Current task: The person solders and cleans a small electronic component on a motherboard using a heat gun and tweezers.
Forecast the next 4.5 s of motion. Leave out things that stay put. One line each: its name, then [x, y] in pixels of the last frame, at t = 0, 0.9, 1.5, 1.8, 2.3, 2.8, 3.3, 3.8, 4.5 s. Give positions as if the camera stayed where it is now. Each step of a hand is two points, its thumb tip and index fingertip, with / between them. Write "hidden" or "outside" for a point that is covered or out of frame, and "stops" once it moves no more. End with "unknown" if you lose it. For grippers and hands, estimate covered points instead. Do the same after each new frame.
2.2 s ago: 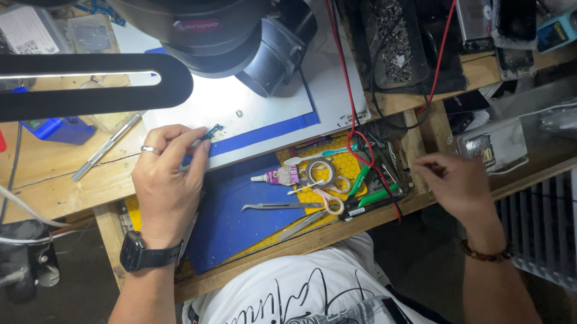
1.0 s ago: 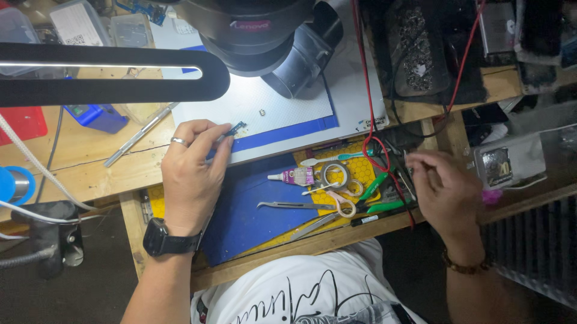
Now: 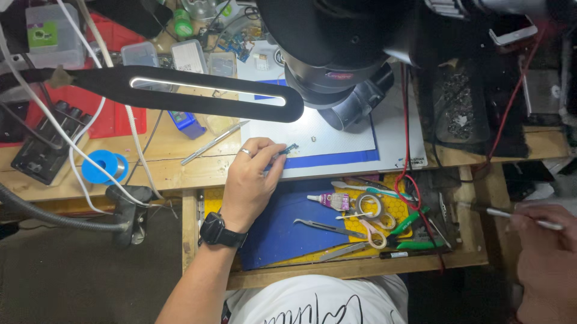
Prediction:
small blue circuit board: [288, 150] [290, 149] [289, 147] [301, 129] [303, 127] [306, 125] hidden hidden hidden
metal craft knife: [512, 215] [388, 96] [420, 133] [375, 155] [365, 151] [342, 149] [339, 152] [334, 149] [339, 158]
small black fume fan with nozzle: [359, 101] [368, 102] [371, 98] stops
left hand: [283, 158]/[283, 147] [283, 158]/[282, 147] [284, 155]/[282, 143] [294, 130]/[291, 120] [293, 137]/[291, 126] [297, 135]/[295, 125] [294, 131]/[293, 122] [296, 130]/[300, 120] [298, 132]/[301, 118]
right hand: [519, 212]/[517, 213] [347, 120]/[386, 75] [388, 133]/[401, 126] [383, 136]/[356, 149] [333, 142]/[331, 136] [328, 145]/[336, 135] [326, 150]/[333, 140] [324, 149]/[332, 139] [330, 154]/[330, 142]

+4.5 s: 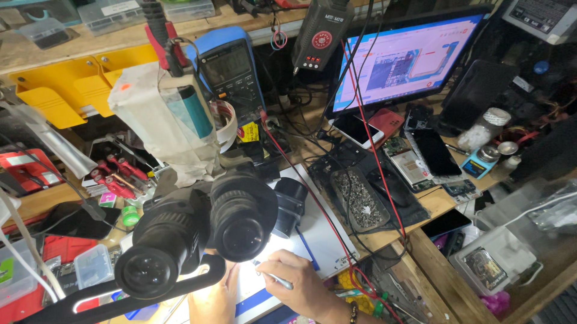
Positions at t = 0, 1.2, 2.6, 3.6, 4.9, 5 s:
metal craft knife: [273, 277] [273, 279] [270, 279] [288, 156] [267, 137] [266, 138]
right hand: [265, 277]/[259, 268] [262, 277]/[260, 269] [260, 279]/[258, 270] [268, 158]/[267, 165] [247, 150]/[246, 144] [247, 152]/[247, 143]

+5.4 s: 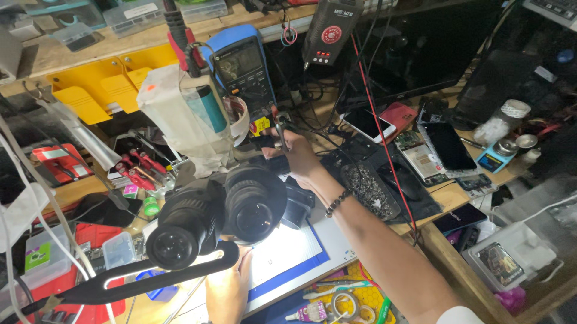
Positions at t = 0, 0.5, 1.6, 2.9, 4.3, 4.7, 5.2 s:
metal craft knife: [281, 133] [312, 154] [287, 248] [285, 257] [287, 294] [288, 301] [289, 295]
left hand: [251, 255]/[247, 247] [249, 256]/[246, 251] [247, 256]/[240, 250] [248, 258]/[243, 252] [242, 303]/[238, 300] stops
right hand: [262, 152]/[261, 136] [308, 160]/[304, 171] [274, 251]/[274, 243] [270, 254]/[270, 245] [279, 297]/[280, 287] stops

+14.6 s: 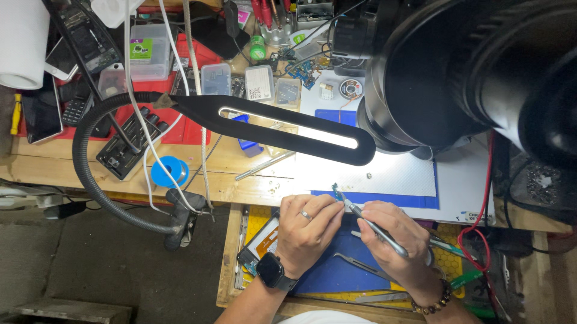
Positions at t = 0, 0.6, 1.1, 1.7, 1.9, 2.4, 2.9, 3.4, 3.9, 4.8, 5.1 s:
left hand: [340, 211]/[341, 202] [339, 211]/[341, 202] [340, 212]/[341, 202] [340, 212]/[341, 202] [340, 212]/[341, 202] [339, 212]/[340, 203] [339, 211]/[340, 203] [337, 210]/[334, 202] [338, 207]/[329, 195] stops

